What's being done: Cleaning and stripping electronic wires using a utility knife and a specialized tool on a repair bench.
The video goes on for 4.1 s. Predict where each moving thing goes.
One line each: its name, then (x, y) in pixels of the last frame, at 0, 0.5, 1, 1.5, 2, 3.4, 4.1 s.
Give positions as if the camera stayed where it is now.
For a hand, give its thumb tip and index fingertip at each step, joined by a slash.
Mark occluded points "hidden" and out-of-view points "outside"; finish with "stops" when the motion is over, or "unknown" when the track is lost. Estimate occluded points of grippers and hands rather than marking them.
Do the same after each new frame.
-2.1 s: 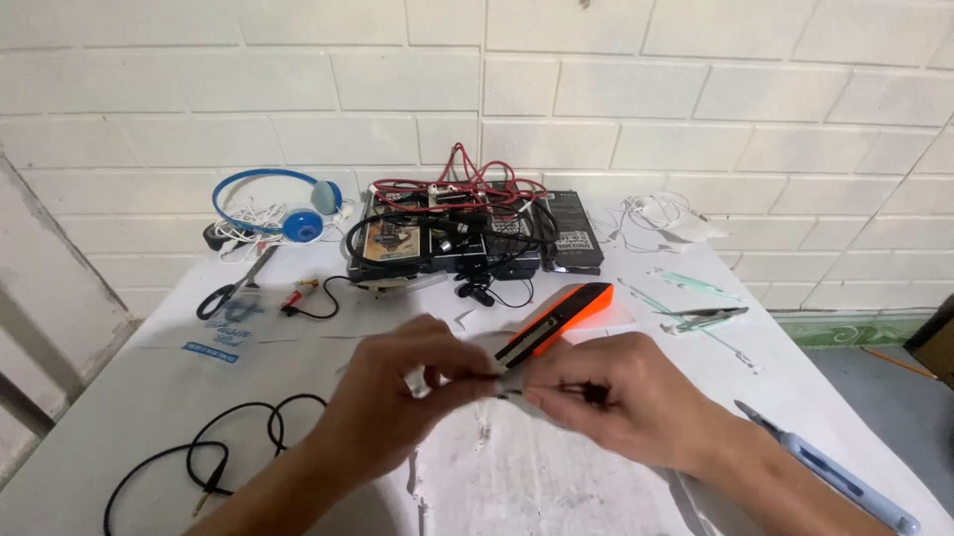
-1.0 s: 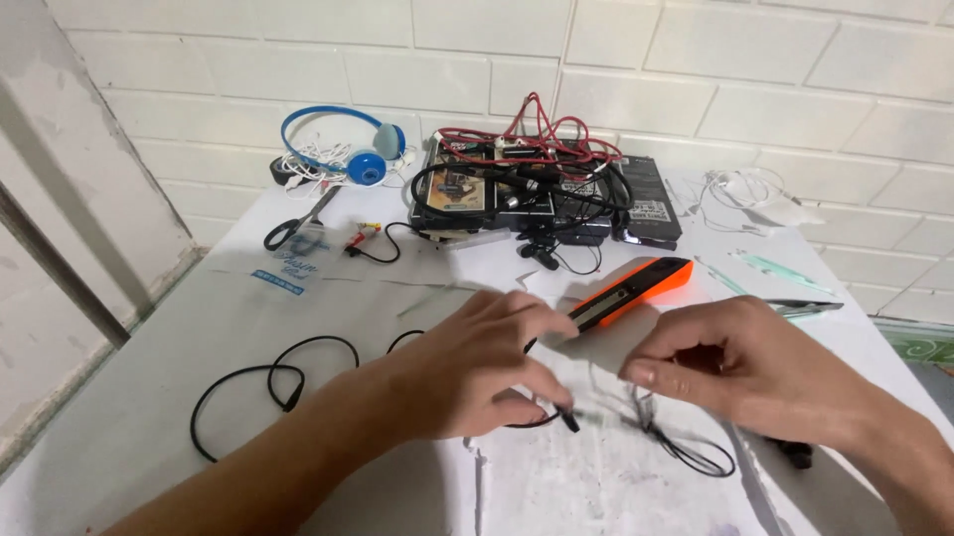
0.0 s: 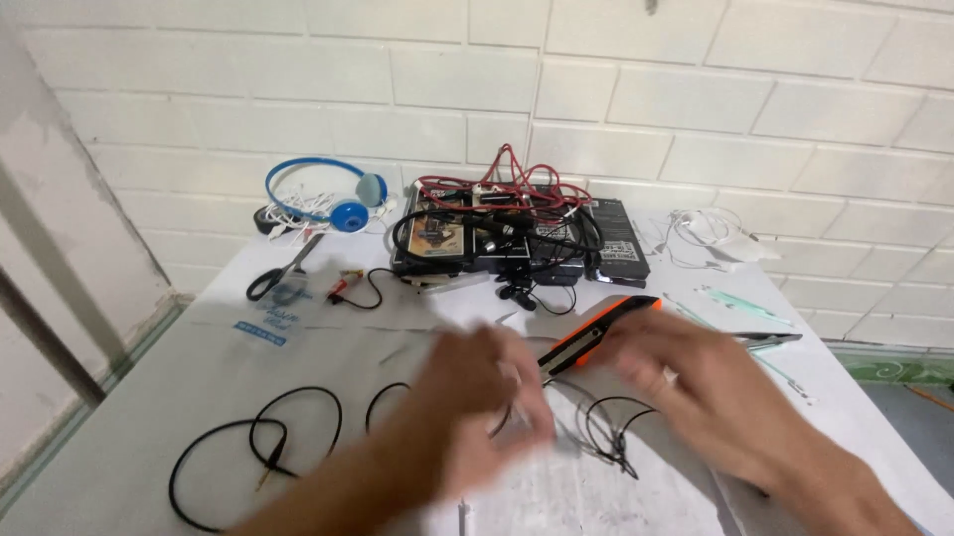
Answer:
small black plastic casing half: (546, 468) (564, 497) (570, 503) (562, 518) (552, 520) (545, 515) (547, 509)
black wired earphones: (619, 432) (619, 432) (625, 431) (669, 383) (665, 392) stops
left hand: (547, 432)/(539, 442) (529, 509)/(534, 488) outside/(552, 523) outside/(545, 532) (503, 496)/(520, 480) (475, 376)/(486, 361) (524, 519)/(538, 507)
right hand: (618, 357)/(585, 370) (605, 399)/(579, 362) (606, 459)/(594, 428) (662, 325)/(660, 309) (657, 315)/(649, 299) (558, 520)/(544, 520) (577, 514)/(572, 505)

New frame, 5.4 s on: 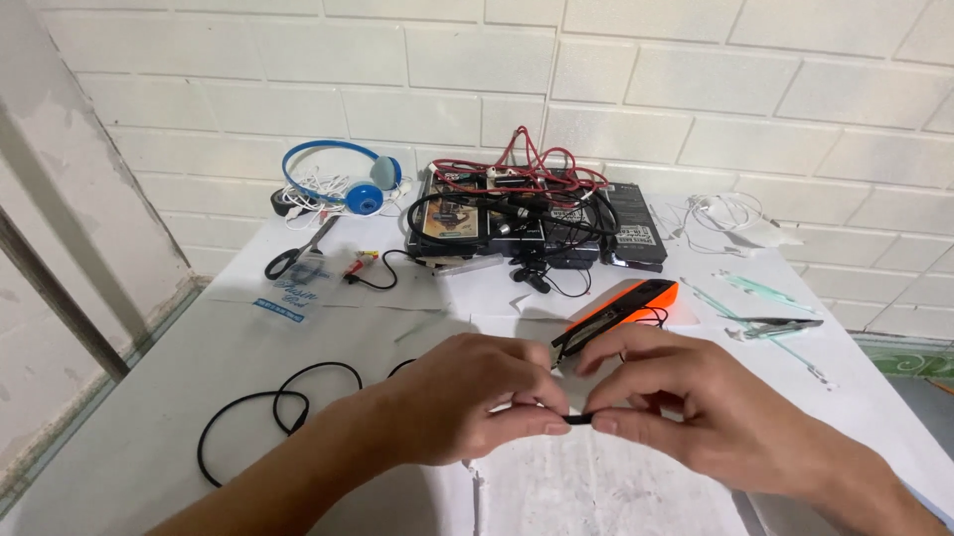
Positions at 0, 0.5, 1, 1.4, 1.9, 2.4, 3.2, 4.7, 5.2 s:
light blue craft knife: (924, 503) (924, 503) (924, 503) (924, 503) (924, 503) (924, 503) (785, 495) (755, 482) (768, 484)
small black plastic casing half: (577, 420) (566, 446) (561, 466) (563, 467) (571, 466) (580, 487) (624, 430) (620, 431) (611, 408)
left hand: (559, 432)/(558, 425) (543, 452)/(520, 461) (499, 368)/(505, 359) (505, 374)/(507, 373) (554, 480)/(555, 456) (566, 484)/(553, 482) (604, 434)/(619, 432) (602, 430)/(612, 412) (591, 413)/(601, 406)
right hand: (600, 419)/(582, 429) (573, 459)/(557, 446) (578, 475)/(572, 466) (597, 475)/(589, 460) (595, 469)/(583, 465) (921, 472)/(919, 422) (749, 512)/(769, 471) (709, 483)/(714, 462) (727, 488)/(726, 464)

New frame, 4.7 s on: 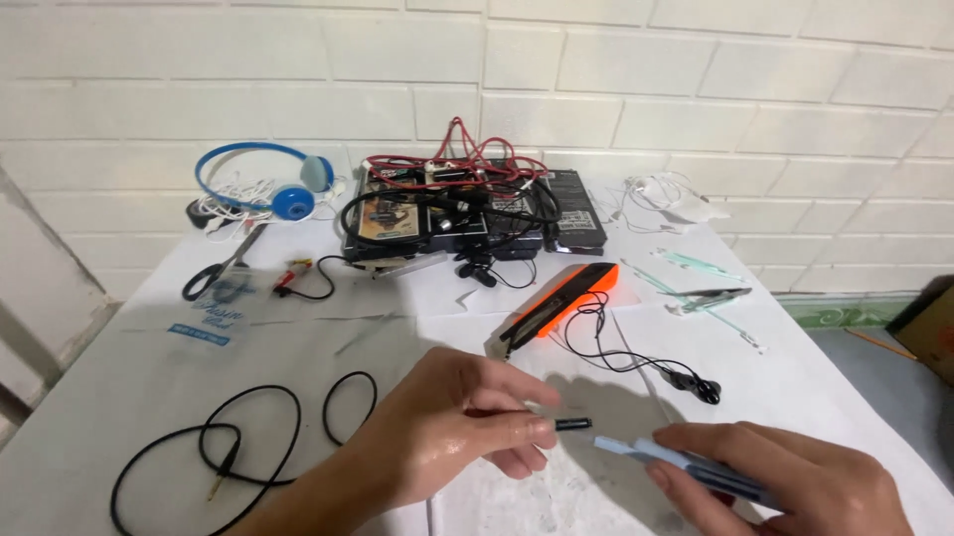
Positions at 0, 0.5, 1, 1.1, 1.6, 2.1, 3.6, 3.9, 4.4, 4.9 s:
light blue craft knife: (693, 467) (702, 469) (655, 406) (631, 414) (614, 422) (612, 424) (633, 421) (641, 416) (600, 430) (619, 425)
small black plastic casing half: (569, 424) (560, 402) (543, 473) (541, 471) (538, 467) (546, 471) stops
left hand: (549, 427)/(561, 405) (539, 410)/(550, 401) (509, 479)/(509, 472) (491, 479)/(496, 473) (512, 483)/(526, 460) (514, 469)/(499, 478) (493, 470)/(481, 490) (508, 471)/(487, 488) (508, 474)/(484, 493) (501, 474)/(491, 493)
right hand: (658, 465)/(660, 444) (673, 468)/(670, 444) (642, 379)/(638, 405) (610, 405)/(616, 417) (589, 420)/(597, 429) (588, 425)/(595, 431) (612, 407)/(620, 432) (618, 401)/(632, 438) (582, 422)/(596, 439) (601, 420)/(603, 433)

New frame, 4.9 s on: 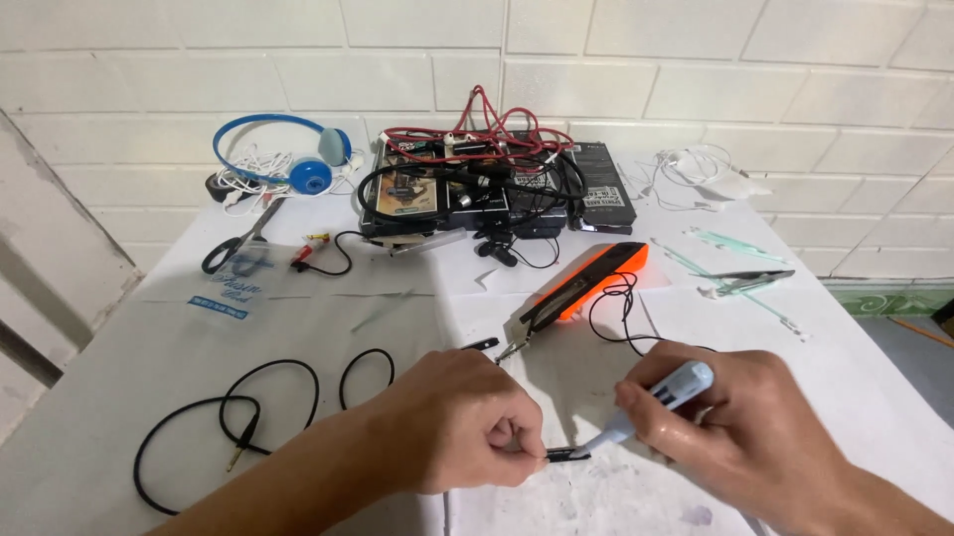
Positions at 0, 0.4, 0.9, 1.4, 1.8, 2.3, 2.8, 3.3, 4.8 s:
light blue craft knife: (645, 406) (652, 397) (653, 399) (655, 409) (671, 413) (678, 412) (684, 414) (677, 411) (630, 414)
left hand: (518, 452)/(508, 471) (521, 457)/(519, 479) (520, 454)/(517, 473) (546, 457)/(533, 476) (551, 463)/(550, 480) (539, 462)/(531, 478) (551, 457)/(562, 468) (547, 458)/(559, 473) (519, 450)/(516, 462)
right hand: (625, 400)/(627, 414) (627, 387)/(628, 413) (629, 388)/(639, 413) (638, 394)/(639, 416) (654, 401)/(651, 414) (658, 394)/(657, 414) (670, 389)/(666, 418) (660, 399)/(658, 413) (609, 407)/(614, 420)

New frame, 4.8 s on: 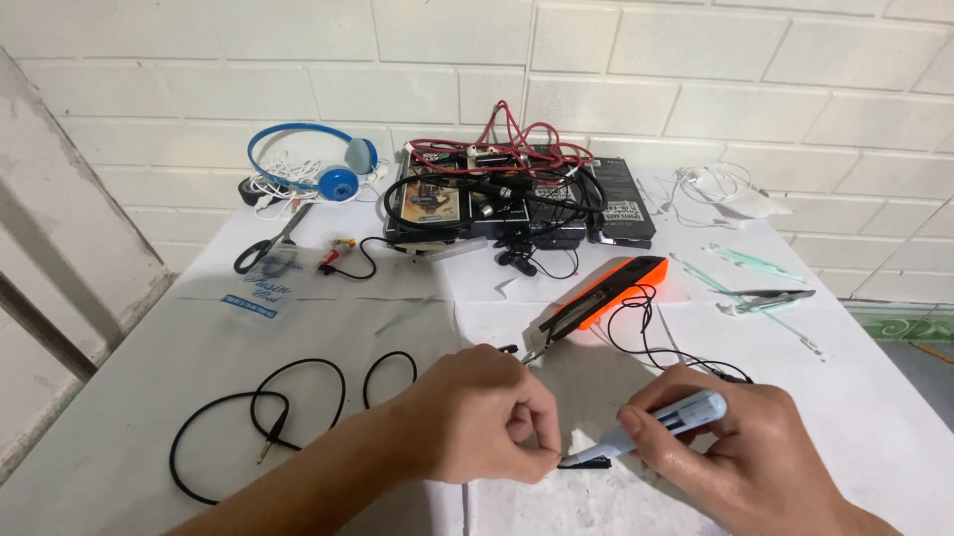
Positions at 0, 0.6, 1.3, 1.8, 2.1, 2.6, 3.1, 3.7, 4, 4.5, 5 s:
light blue craft knife: (648, 427) (677, 412) (690, 426) (671, 436) (657, 422) (684, 406) (678, 430) (660, 407) (646, 415) (646, 418) (682, 394)
left hand: (537, 458)/(534, 470) (532, 471)/(530, 471) (533, 465)/(529, 467) (534, 464)/(539, 475) (532, 466)/(537, 473) (531, 460)/(533, 470) (543, 448)/(566, 450) (544, 459)/(547, 474) (548, 461)/(552, 470) (549, 455)/(545, 470) (545, 464)/(544, 475)
right hand: (628, 420)/(632, 433) (656, 404)/(662, 425) (668, 427)/(669, 431) (650, 433)/(649, 445) (632, 417)/(643, 430) (661, 392)/(667, 426) (651, 426)/(672, 445) (638, 403)/(655, 421) (627, 409)/(636, 427) (625, 408)/(637, 431) (654, 386)/(665, 411)

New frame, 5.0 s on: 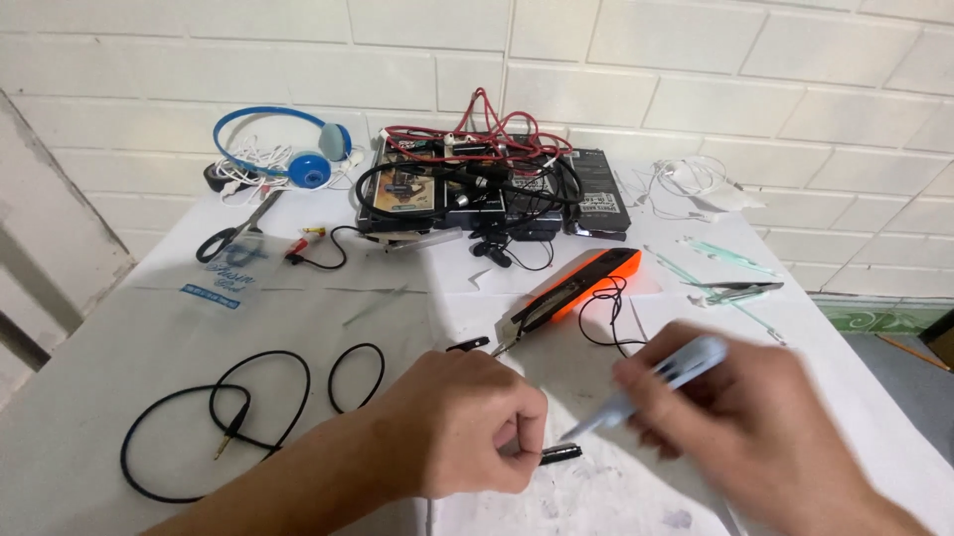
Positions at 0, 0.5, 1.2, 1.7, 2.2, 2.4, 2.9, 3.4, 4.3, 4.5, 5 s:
light blue craft knife: (650, 386) (655, 389) (677, 402) (699, 418) (699, 421) (710, 442) (605, 405) (658, 381) (671, 468) (661, 466) (669, 484)
small black plastic casing half: (559, 454) (553, 452) (547, 453) (556, 473) (534, 425) (522, 424) stops
small black plastic casing half: (468, 345) (468, 345) (468, 345) (468, 345) (468, 345) (468, 345) (470, 352) (501, 399) (573, 508) (566, 500) (560, 503)
left hand: (514, 456)/(512, 468) (513, 459)/(516, 467) (502, 438)/(522, 455) (539, 482)/(530, 485) (508, 416)/(496, 436) (472, 351)/(471, 329) (461, 359)/(449, 359) (484, 371)/(491, 367) (557, 506)/(547, 505) (547, 500)/(536, 500) (536, 489)/(520, 505)
right hand: (623, 377)/(633, 403) (636, 374)/(641, 407) (651, 392)/(652, 410) (668, 402)/(669, 417) (662, 405)/(670, 421) (668, 431)/(666, 433) (580, 408)/(585, 415) (632, 376)/(629, 379) (630, 456)/(642, 481) stops

